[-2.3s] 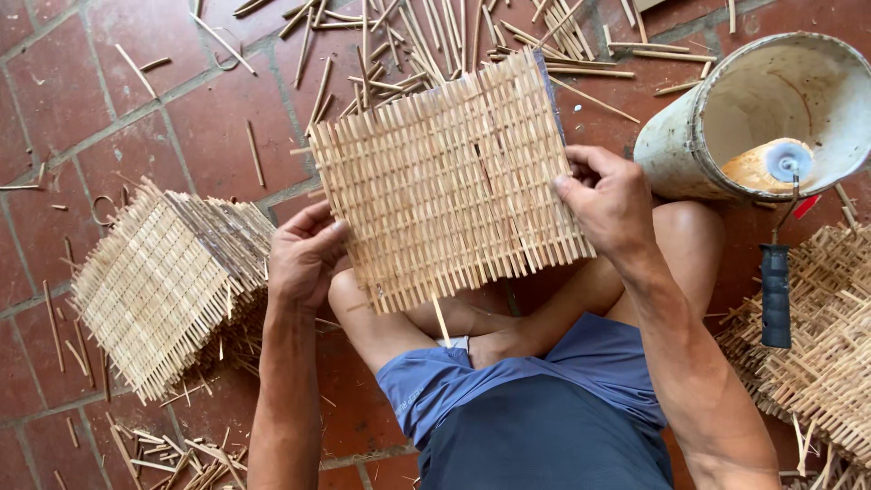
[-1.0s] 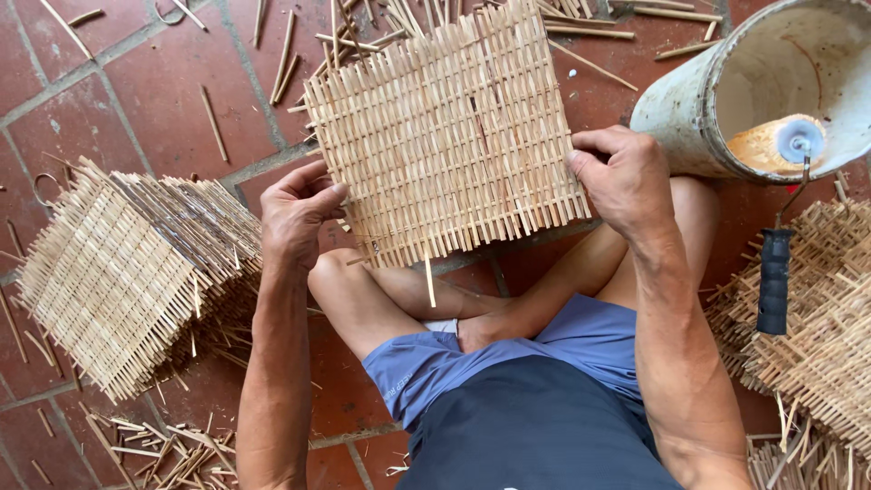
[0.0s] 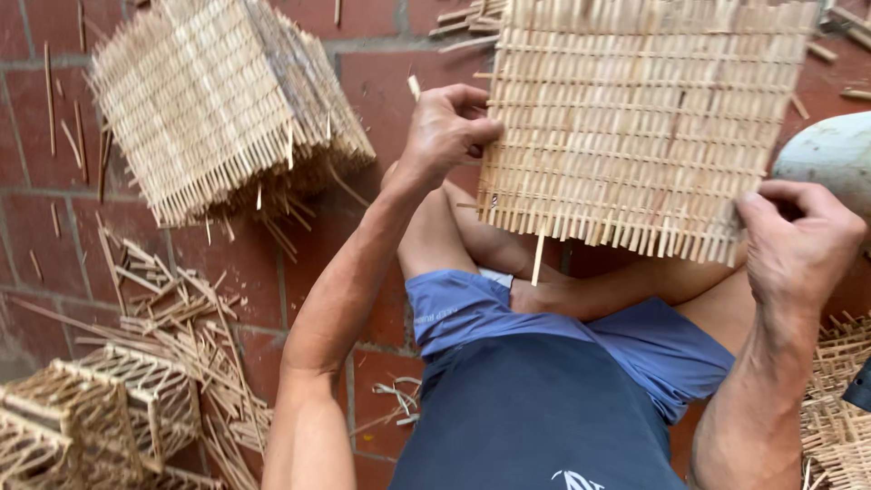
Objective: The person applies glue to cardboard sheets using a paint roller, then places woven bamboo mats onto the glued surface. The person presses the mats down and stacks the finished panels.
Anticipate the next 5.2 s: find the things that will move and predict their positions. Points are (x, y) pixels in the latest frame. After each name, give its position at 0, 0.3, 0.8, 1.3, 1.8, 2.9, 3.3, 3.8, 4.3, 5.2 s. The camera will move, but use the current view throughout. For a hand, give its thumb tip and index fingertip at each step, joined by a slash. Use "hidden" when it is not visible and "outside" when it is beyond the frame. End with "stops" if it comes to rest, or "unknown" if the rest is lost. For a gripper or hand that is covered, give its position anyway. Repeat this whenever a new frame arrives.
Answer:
woven bamboo mat panel: (637, 112) (643, 132) (673, 147) (713, 141) (717, 191) (710, 145) (702, 133) (694, 73) (703, 54) (604, 97)
left hand: (500, 122)/(494, 101) (504, 131)/(498, 120) (559, 156)/(550, 139) (577, 171)/(574, 146) (518, 240)/(523, 216) (485, 180)/(489, 143) (477, 141)/(480, 106) (370, 61)/(386, 37) (405, 33)/(408, 11) (383, 169)/(374, 152)
right hand: (751, 191)/(761, 182) (755, 213)/(760, 211) (779, 222)/(769, 205) (817, 242)/(821, 215) (825, 239)/(841, 226) outside outside outside outside outside

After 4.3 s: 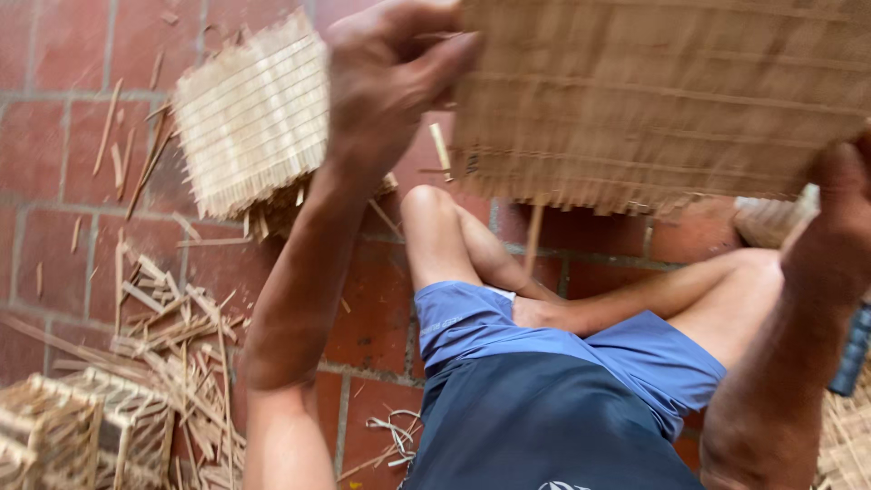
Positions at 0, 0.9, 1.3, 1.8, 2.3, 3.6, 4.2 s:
woven bamboo mat panel: (653, 75) (591, 102) (603, 113) (591, 149) (593, 130) (670, 154) (656, 174)
left hand: (466, 36)/(467, 27) (419, 166)/(413, 153) (430, 188)/(423, 173) (423, 195)/(422, 185) (418, 195)/(415, 186) (478, 187)/(475, 171) (499, 168)/(505, 153)
right hand: (805, 163)/(806, 155) (787, 168)/(827, 125) (789, 182)/(827, 143) (799, 176)/(812, 144) (837, 134)/(840, 136) (805, 213)/(812, 210) (773, 244)/(779, 232)

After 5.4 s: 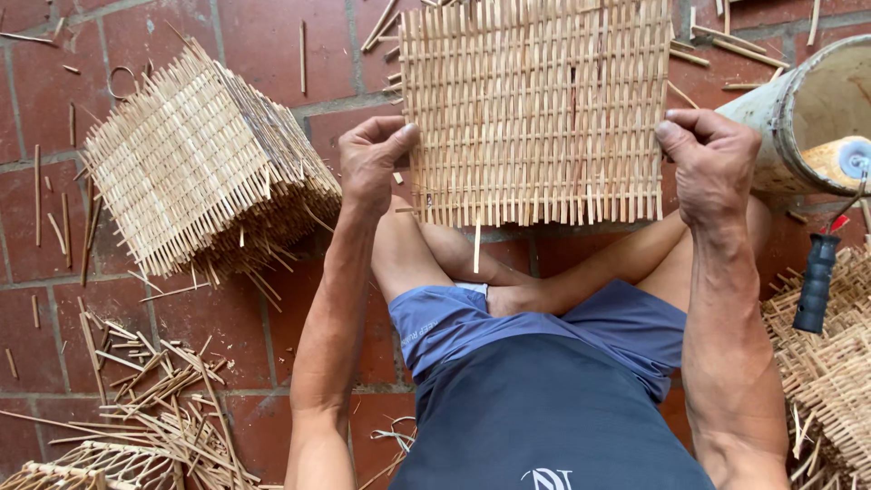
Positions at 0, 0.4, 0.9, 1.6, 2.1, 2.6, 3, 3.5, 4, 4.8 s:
woven bamboo mat panel: (536, 109) (543, 96) (578, 85) (600, 77) (562, 91) (337, 125) (261, 218) (268, 212) (227, 227) (195, 147)
left hand: (411, 129)/(412, 125) (395, 116)/(397, 117) (387, 95)/(391, 87) (381, 154)/(372, 139) (367, 164)/(355, 151) (209, 222)/(199, 213) (170, 299)/(171, 289) (174, 299)/(176, 287) (147, 308)/(147, 300) (123, 197)/(122, 197)
right hand: (661, 126)/(663, 115) (694, 118)/(697, 107) (735, 111)/(730, 105) (771, 127)/(784, 118) (743, 138)/(745, 138) (495, 95)/(491, 87) (372, 187)/(368, 179) (378, 182)/(375, 174) (315, 182)/(315, 178) (265, 107)/(267, 104)

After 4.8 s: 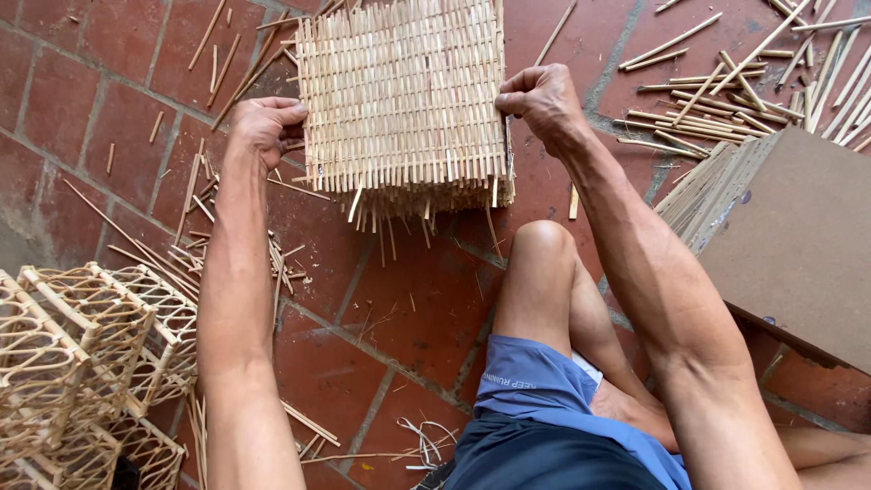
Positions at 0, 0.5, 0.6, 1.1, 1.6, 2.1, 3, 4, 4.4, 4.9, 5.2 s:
woven bamboo mat panel: (403, 95) (409, 91) (407, 90) (409, 92) (410, 88) (409, 90) (408, 87) (416, 120) stops
left hand: (308, 103)/(306, 101) (315, 106)/(313, 103) (314, 106)/(312, 102) (315, 107)/(312, 101) (324, 94)/(319, 90) (323, 101)/(316, 97) (451, 111)/(436, 72) (682, 288)/(693, 263) (713, 370)/(736, 342) (692, 371)/(714, 337) (694, 372)/(716, 337)
right hand: (497, 98)/(499, 95) (502, 103)/(502, 98) (501, 102)/(503, 98) (507, 101)/(509, 99) (517, 108)/(512, 101) (506, 115)/(508, 114) (481, 108)/(489, 118) outside outside outside outside

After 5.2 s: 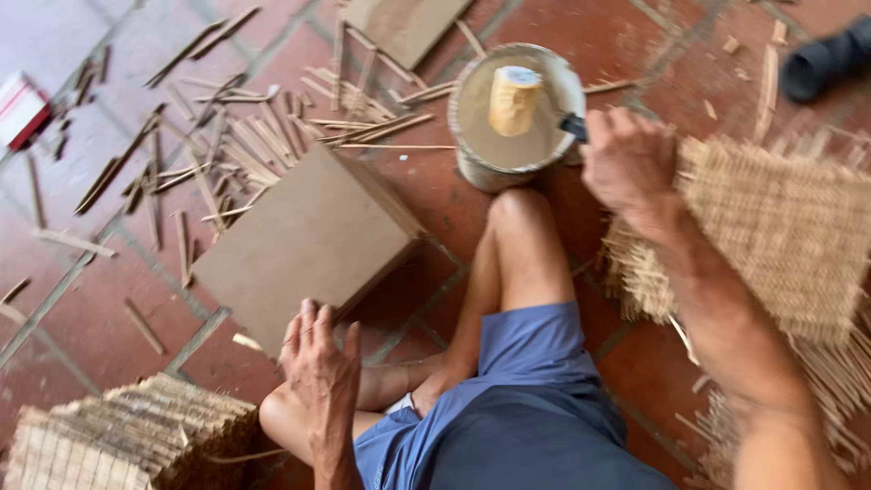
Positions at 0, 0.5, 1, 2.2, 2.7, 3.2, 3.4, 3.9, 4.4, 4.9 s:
paint roller with black handle: (547, 112) (547, 117) (558, 111) (378, 111) (415, 107) (292, 178) (296, 173) (293, 157) (386, 100) (394, 143)
left hand: (352, 326)/(325, 307) (348, 323)/(326, 309) (332, 323)/(331, 305) (319, 306)/(295, 304) (325, 306)/(308, 307) (327, 311)/(310, 310) (325, 312)/(310, 313) (325, 309)/(310, 310) (324, 309)/(309, 309) (314, 317)/(306, 306)
right hand: (579, 146)/(596, 134) (576, 153)/(578, 141) (594, 134)/(582, 142) (425, 137)/(418, 123) (457, 97)/(437, 75) (334, 149)/(314, 138) (333, 140)/(316, 136) (334, 123)/(310, 116) (418, 88)/(402, 75) (431, 122)/(412, 108)

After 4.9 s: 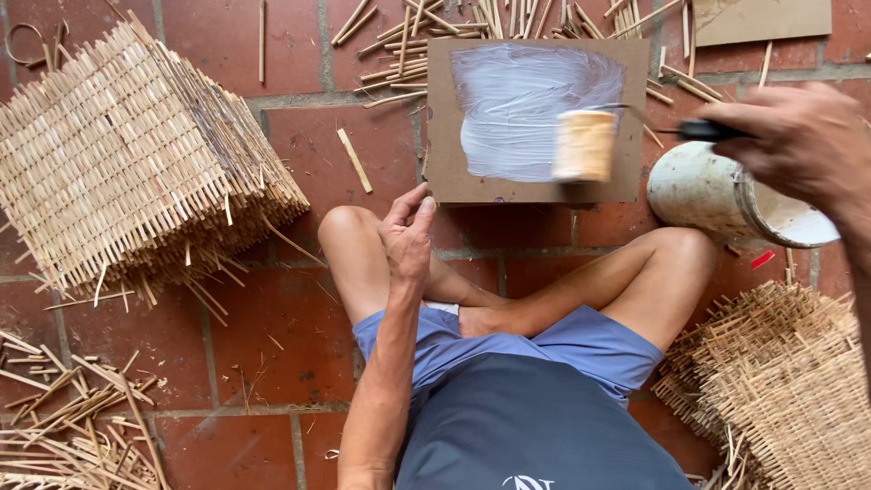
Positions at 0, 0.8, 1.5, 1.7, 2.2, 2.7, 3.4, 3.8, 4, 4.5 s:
paint roller with black handle: (646, 128) (645, 104) (572, 150) (693, 173) (633, 118) (538, 110) (489, 120) (519, 171) (502, 166) (717, 161)
left hand: (429, 201)/(426, 185) (425, 195)/(424, 185) (408, 225)/(414, 215) (404, 222)/(410, 212) (411, 219)/(421, 209) (418, 214)/(429, 204) (413, 203)/(427, 193) (408, 203)/(424, 193) stops
right hand: (705, 145)/(703, 117) (715, 124)/(704, 103) (639, 162)/(624, 139) (755, 207)/(756, 187) (616, 177)/(634, 181) (533, 173)/(551, 169) (479, 181)/(503, 170) (548, 225)/(558, 207) (542, 204)/(553, 182) (739, 185)/(736, 158)

